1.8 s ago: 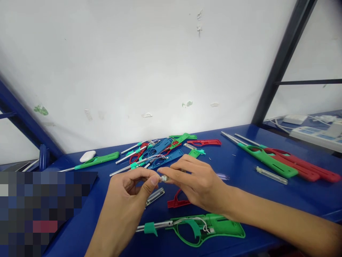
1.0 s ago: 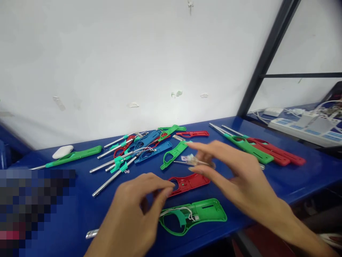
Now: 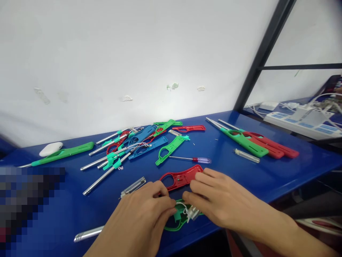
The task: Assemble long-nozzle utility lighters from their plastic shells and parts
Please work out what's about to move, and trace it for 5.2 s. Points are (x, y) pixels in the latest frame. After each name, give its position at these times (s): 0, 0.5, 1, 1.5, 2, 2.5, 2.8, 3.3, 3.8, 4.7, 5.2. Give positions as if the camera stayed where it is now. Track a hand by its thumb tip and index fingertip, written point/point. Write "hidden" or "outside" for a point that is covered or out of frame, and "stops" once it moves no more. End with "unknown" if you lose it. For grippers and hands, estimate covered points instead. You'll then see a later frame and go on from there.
clear fuel tank with white valve: (194, 211) (195, 209) (196, 192) (195, 192) (195, 190) (193, 192) (192, 193) (191, 193) (191, 192) (194, 189) (195, 191)
open green lighter body with metal nozzle: (176, 216) (175, 216) (179, 212) (181, 210) (181, 210) (181, 209) (181, 209) (181, 210) (181, 210) (182, 210) (180, 206)
left hand: (165, 203)/(172, 220) (168, 197)/(177, 206) (170, 196)/(175, 206) (171, 196)/(178, 202) (173, 198)/(179, 201) (174, 197)/(180, 200) (172, 197)/(178, 204) (173, 198)/(180, 206) (174, 198)/(181, 205) (175, 201)/(184, 205) (178, 205)/(183, 199)
right hand: (190, 195)/(189, 203) (191, 192)/(185, 199) (192, 199)/(183, 189) (192, 195)/(186, 194) (191, 194)/(185, 191) (193, 193)/(184, 192) (193, 193)/(183, 193) (191, 194)/(183, 195) (192, 194)/(182, 193) (196, 192)/(182, 197) (194, 193)/(186, 192)

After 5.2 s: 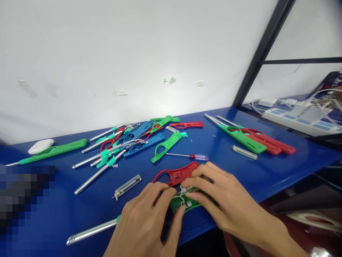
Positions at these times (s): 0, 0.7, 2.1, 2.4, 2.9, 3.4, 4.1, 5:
clear fuel tank with white valve: (191, 189) (194, 189) (196, 193) (196, 193) (198, 192) (196, 192) (192, 184) (193, 192)
open green lighter body with metal nozzle: (175, 205) (176, 204) (177, 206) (177, 206) (178, 205) (177, 206) (179, 205) (182, 216)
left hand: (174, 203)/(179, 197) (177, 206)/(181, 198) (179, 206)/(184, 200) (180, 206)/(185, 199) (180, 206)/(185, 198) (180, 206)/(185, 196) (179, 207)/(188, 191) (177, 208)/(185, 198)
right hand: (190, 192)/(182, 190) (197, 186)/(187, 188) (201, 193)/(185, 193) (200, 193)/(184, 198) (201, 193)/(186, 196) (201, 191)/(188, 196) (195, 178)/(186, 185) (196, 191)/(186, 190)

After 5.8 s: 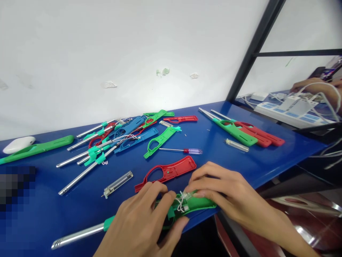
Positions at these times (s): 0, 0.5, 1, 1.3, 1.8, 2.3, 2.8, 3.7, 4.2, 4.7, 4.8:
clear fuel tank with white valve: (191, 193) (194, 191) (197, 189) (196, 189) (193, 193) stops
right hand: (197, 190)/(185, 194) (202, 189)/(185, 193) (209, 191)/(182, 199) (204, 190)/(183, 196) (194, 190)/(181, 193) (192, 195)/(181, 196) (189, 194)/(184, 197) (189, 193)/(186, 199) (195, 205)/(186, 197) (199, 194)/(187, 194) (199, 194)/(187, 195)

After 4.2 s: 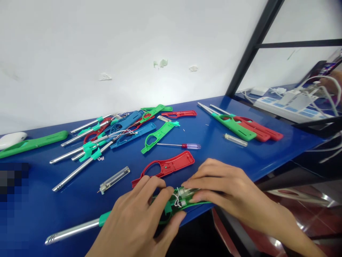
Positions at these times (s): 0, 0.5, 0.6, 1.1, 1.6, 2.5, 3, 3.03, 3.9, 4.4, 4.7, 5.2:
clear fuel tank with white valve: (189, 191) (190, 191) (190, 191) (190, 190) (190, 189) (187, 188) (188, 186) (188, 186) (188, 186) (191, 186) stops
right hand: (192, 200)/(183, 192) (196, 188)/(184, 189) (196, 189)/(184, 190) (198, 188)/(185, 190) (194, 185)/(184, 186) (198, 186)/(177, 189) (182, 195)/(180, 190) (182, 194)/(180, 190) (186, 190)/(180, 189) (189, 191)/(180, 185) (192, 188)/(180, 186) (190, 189)/(177, 187)

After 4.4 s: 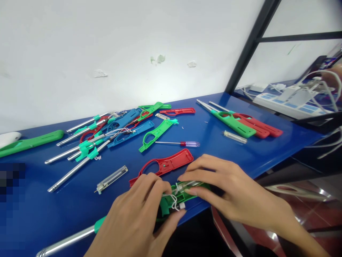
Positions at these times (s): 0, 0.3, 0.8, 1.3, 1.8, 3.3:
left hand: (174, 203)/(169, 197) (173, 203)/(168, 198) (172, 204)/(168, 200) (173, 203)/(168, 200) (164, 202)/(173, 195) unknown
right hand: (188, 190)/(178, 184) (190, 187)/(179, 184) (189, 187)/(175, 186) (190, 191)/(174, 186) (189, 191)/(175, 186) (191, 209)/(178, 201)

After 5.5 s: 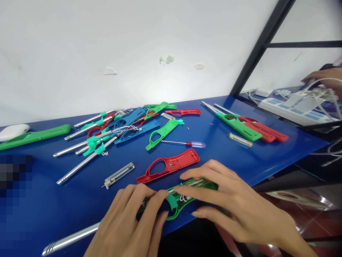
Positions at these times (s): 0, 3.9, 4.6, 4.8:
clear fuel tank with white valve: (197, 183) (187, 185) stops
open green lighter body with metal nozzle: (170, 202) (152, 204) stops
green shell half: (162, 133) (148, 125) (138, 167) (139, 169)
right hand: (194, 211)/(177, 192) (160, 131)/(151, 129) (154, 166)/(151, 176) (153, 165)/(167, 181)

